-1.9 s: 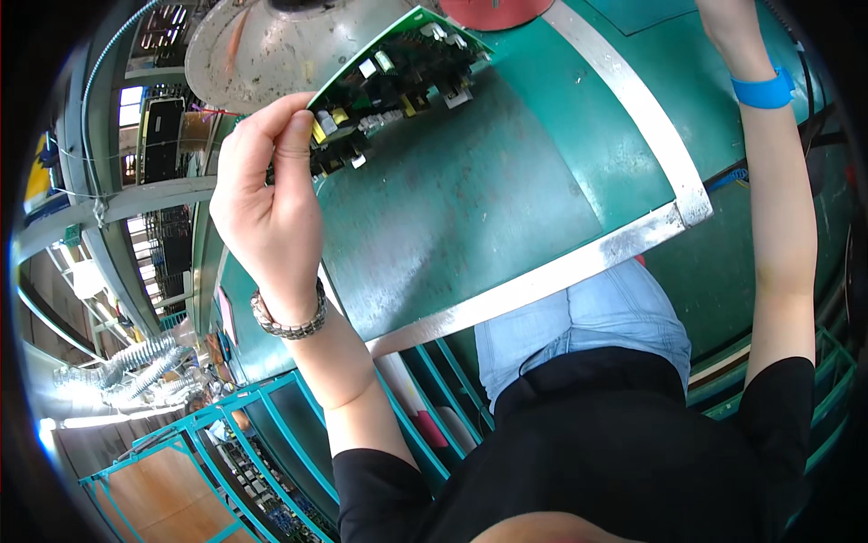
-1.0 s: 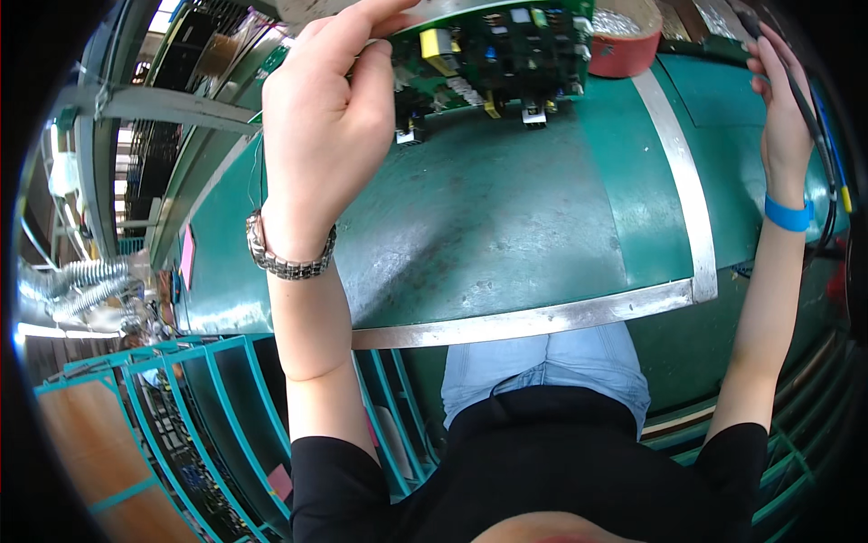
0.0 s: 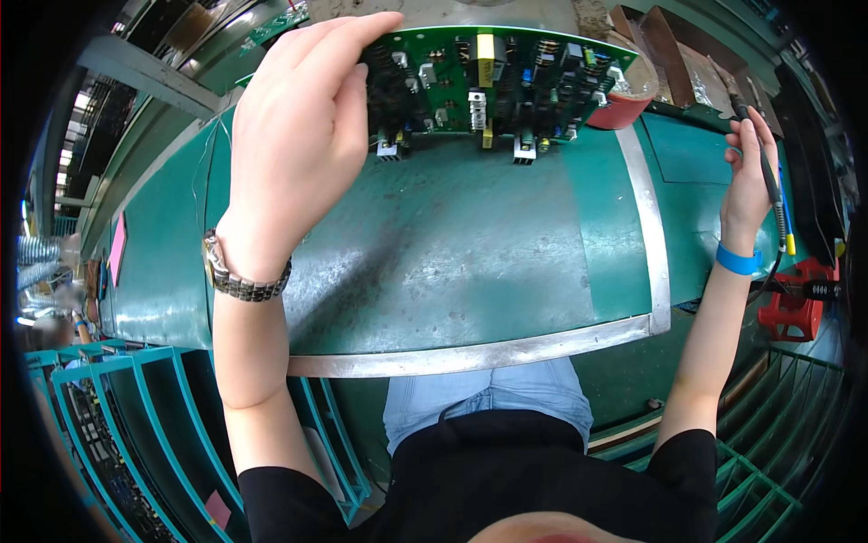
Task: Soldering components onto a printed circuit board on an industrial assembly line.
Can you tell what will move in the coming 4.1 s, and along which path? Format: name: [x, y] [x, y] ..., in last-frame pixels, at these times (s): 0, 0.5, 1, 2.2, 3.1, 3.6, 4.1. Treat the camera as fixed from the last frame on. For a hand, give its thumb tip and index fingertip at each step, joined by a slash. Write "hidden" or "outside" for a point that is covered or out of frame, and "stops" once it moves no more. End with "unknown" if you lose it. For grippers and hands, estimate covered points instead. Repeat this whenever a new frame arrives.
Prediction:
green printed circuit board: [448, 84] [458, 82] [451, 79] [438, 77] [434, 73] [444, 172] [444, 244]
left hand: [364, 61]/[410, 15] [334, 70]/[363, 23] [319, 65]/[339, 16] [288, 91]/[279, 39] [333, 76]/[302, 12] [305, 206]/[300, 196] [372, 307]/[362, 283]

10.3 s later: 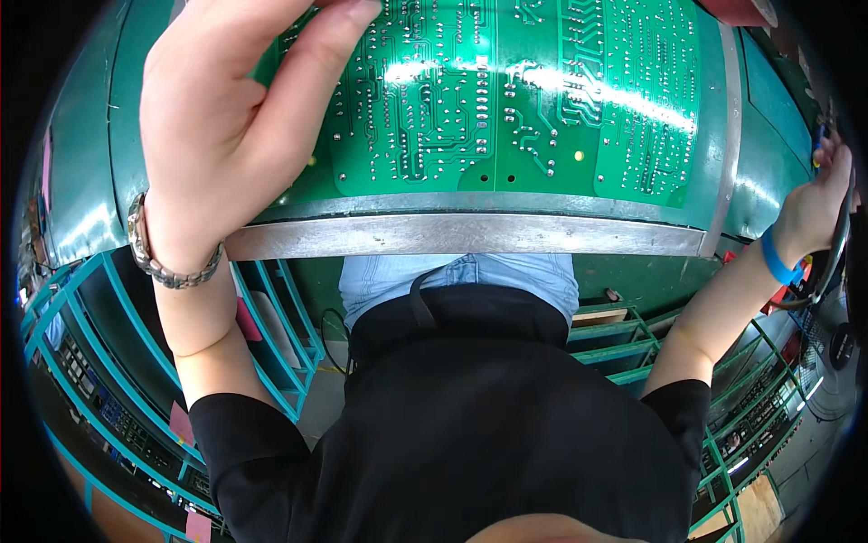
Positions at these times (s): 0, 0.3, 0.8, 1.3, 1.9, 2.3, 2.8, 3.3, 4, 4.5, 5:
soldering iron with black handle: [834, 156] [820, 168] [807, 183] [808, 182] [807, 173] [807, 173] [810, 176] [807, 180] stops
left hand: outside [339, 7]/outside [327, 4]/outside outside outside [336, 43]/outside [335, 39]/outside [287, 1]/outside outside outside outside

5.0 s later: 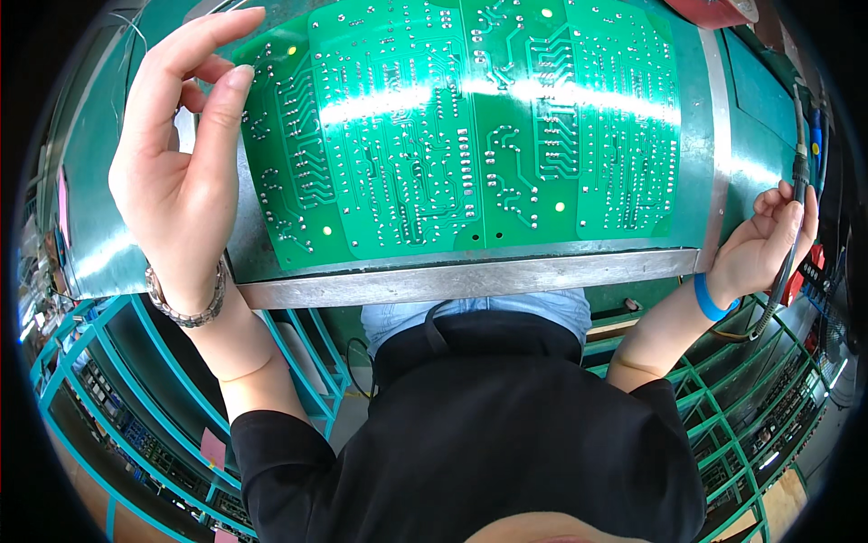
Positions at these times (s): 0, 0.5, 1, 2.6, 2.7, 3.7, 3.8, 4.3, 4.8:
silver solder wire: hidden [329, 14] [418, 122] [481, 41] [486, 43] [492, 39] [493, 41] [505, 53] [515, 69]
left hand: [241, 71]/[245, 19] [228, 71]/[262, 41] [292, 120]/[297, 96] [315, 31]/[319, 1] [332, 29]/[336, 2] [364, 27]/[372, 4] [367, 31]/[376, 6] [377, 40]/[389, 11] [384, 51]/[397, 19]

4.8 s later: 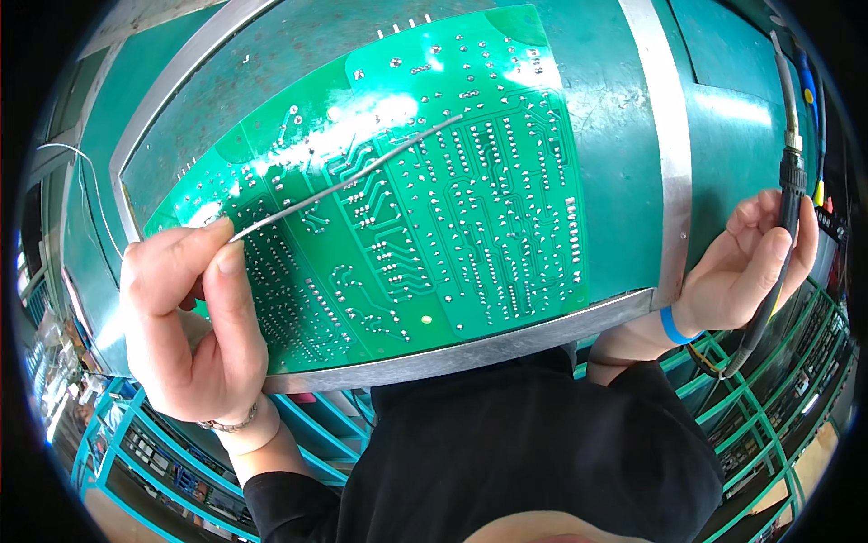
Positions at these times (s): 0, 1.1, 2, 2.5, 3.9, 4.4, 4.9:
soldering iron with black handle: [792, 181] [792, 177] [788, 164] [786, 168] [789, 156] [789, 163] [789, 170]
silver solder wire: [350, 181] [371, 224] [358, 258] [371, 272] [274, 289] [315, 279] [370, 284]
left hand: [222, 239]/[207, 224] [248, 265]/[235, 253] [242, 283]/[230, 280] [253, 293]/[245, 295] [204, 263]/[199, 273] [218, 280]/[217, 267] [255, 295]/[247, 294]
right hand: [786, 238]/[804, 198] [787, 233]/[801, 193] [785, 212]/[798, 180] [785, 212]/[799, 182] [788, 205]/[794, 170] [783, 200]/[794, 172] [786, 210]/[801, 181]

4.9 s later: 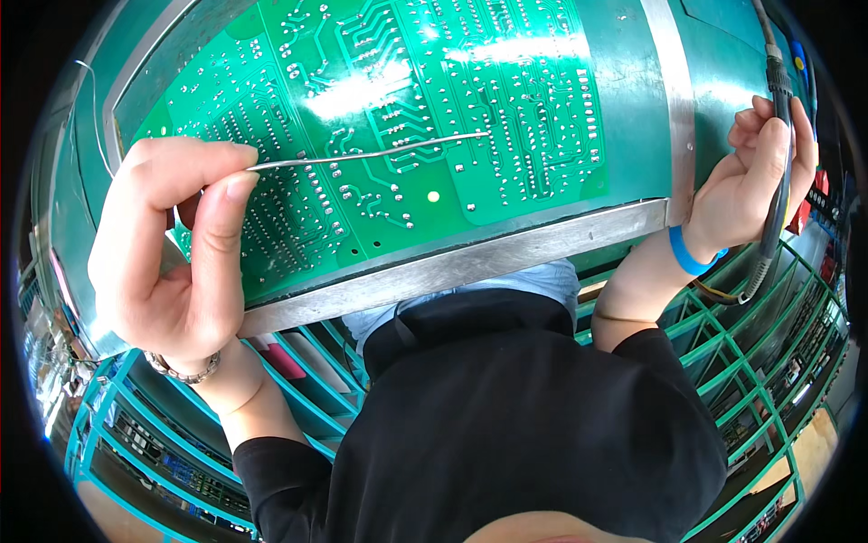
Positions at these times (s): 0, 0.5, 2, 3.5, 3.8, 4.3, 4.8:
green printed circuit board: [305, 129] [305, 129] [305, 129] [305, 129] [327, 142] [331, 143] [334, 148]
soldering iron with black handle: [780, 92] [780, 94] [782, 98] [775, 91] [764, 119] [700, 94] [706, 97]
silver solder wire: [369, 155] [375, 155] [401, 190] [260, 31] [225, 86] [191, 165] [172, 192]
left hand: [238, 164]/[231, 159] [240, 165]/[232, 157] [267, 190]/[254, 176] [211, 100]/[246, 66] [214, 99]/[225, 56] [176, 210]/[165, 174] [173, 234]/[153, 212]
right hand: [782, 125]/[793, 106] [783, 129]/[792, 110] [784, 128]/[790, 107] [771, 115]/[788, 99] [724, 144]/[750, 122] [638, 139]/[691, 114] [626, 144]/[695, 117]

